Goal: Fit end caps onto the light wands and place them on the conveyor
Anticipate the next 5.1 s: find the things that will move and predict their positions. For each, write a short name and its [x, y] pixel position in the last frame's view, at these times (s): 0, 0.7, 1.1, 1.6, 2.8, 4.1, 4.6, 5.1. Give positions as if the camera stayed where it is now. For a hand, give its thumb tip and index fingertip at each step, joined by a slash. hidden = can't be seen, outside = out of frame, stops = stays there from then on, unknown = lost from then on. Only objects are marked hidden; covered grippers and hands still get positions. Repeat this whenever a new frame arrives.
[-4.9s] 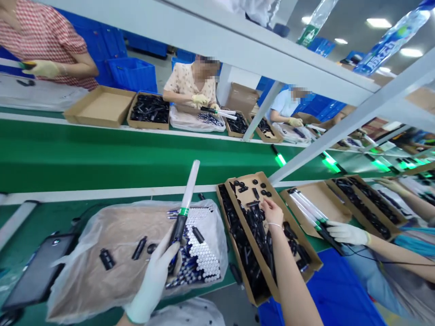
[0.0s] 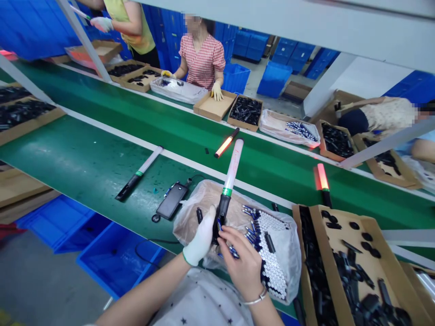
light wand with black handle: [227, 192] [234, 195] [231, 193] [232, 192] [235, 193] [367, 207] [358, 211] hidden
black plastic cover cap: hidden hidden hidden hidden hidden hidden [345, 228] [320, 231]
left hand: [216, 218]/[219, 211] [228, 221]/[222, 203] [220, 212]/[220, 201] [226, 218]/[223, 201] [220, 210]/[225, 211] [299, 221]/[285, 211] [295, 221]/[289, 214] unknown
right hand: [224, 241]/[217, 232] [233, 244]/[226, 242] [233, 240]/[228, 237] [235, 221]/[236, 216] [226, 225]/[227, 219] [327, 216]/[332, 215] [356, 232]/[352, 215] [327, 233]/[332, 222]

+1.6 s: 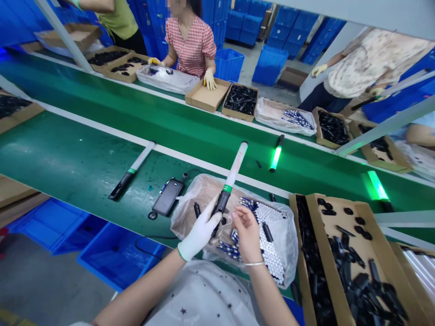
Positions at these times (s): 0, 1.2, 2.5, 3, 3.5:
light wand with black handle: [228, 188] [229, 191] [299, 196] [301, 197] hidden
black plastic cover cap: hidden hidden hidden [341, 217] [317, 221]
left hand: [223, 213]/[219, 196] [216, 206]/[221, 206] [295, 212]/[282, 202] [292, 213]/[286, 205] unknown
right hand: [232, 216]/[233, 210] [223, 220]/[224, 214] [322, 205]/[327, 203] [351, 220]/[347, 204] [323, 222]/[328, 211]

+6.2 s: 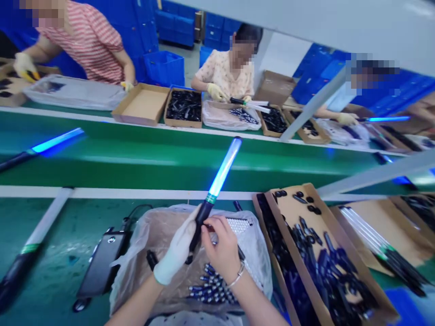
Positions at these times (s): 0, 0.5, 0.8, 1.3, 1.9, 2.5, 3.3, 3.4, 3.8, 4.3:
light wand with black handle: [211, 198] [240, 228] [250, 238] [245, 243] [250, 254] [241, 253] [241, 215] [245, 212] [256, 208] [288, 224]
left hand: [197, 221]/[202, 207] [215, 239]/[214, 220] [223, 248]/[223, 226] [218, 250]/[218, 226] [217, 258]/[222, 232] [214, 258]/[216, 229] [219, 236]/[209, 223] [224, 239]/[208, 222] [225, 240]/[212, 222] [255, 243]/[245, 224]
right hand: [208, 229]/[202, 225] [224, 253]/[224, 255] [233, 258]/[230, 261] [231, 261]/[227, 262] [228, 260]/[232, 260] [225, 261]/[235, 243] [309, 204]/[304, 202] [310, 196]/[307, 196] [319, 230]/[317, 223] [322, 244]/[313, 234]

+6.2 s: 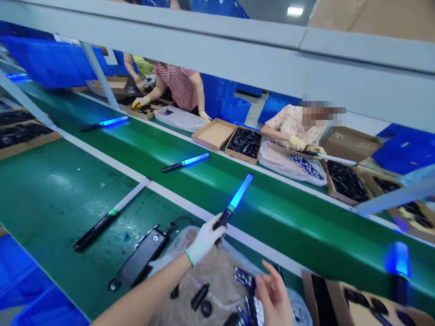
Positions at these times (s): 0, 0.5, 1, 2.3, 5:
light wand with black handle: [230, 208] [229, 193] [249, 212] stops
left hand: [226, 226]/[225, 215] [218, 208]/[214, 202] [105, 241]/[98, 241] unknown

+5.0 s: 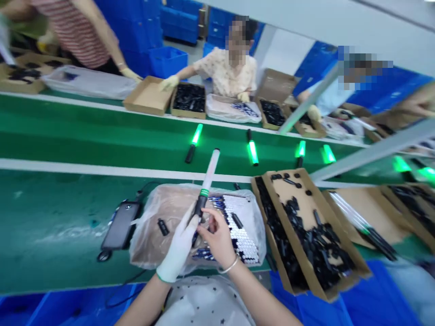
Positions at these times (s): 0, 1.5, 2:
light wand with black handle: hidden [275, 180] [241, 183]
black plastic cover cap: hidden [282, 205] [235, 212]
right hand: [202, 223]/[203, 211] [284, 205]/[285, 197] [236, 218]/[237, 205]

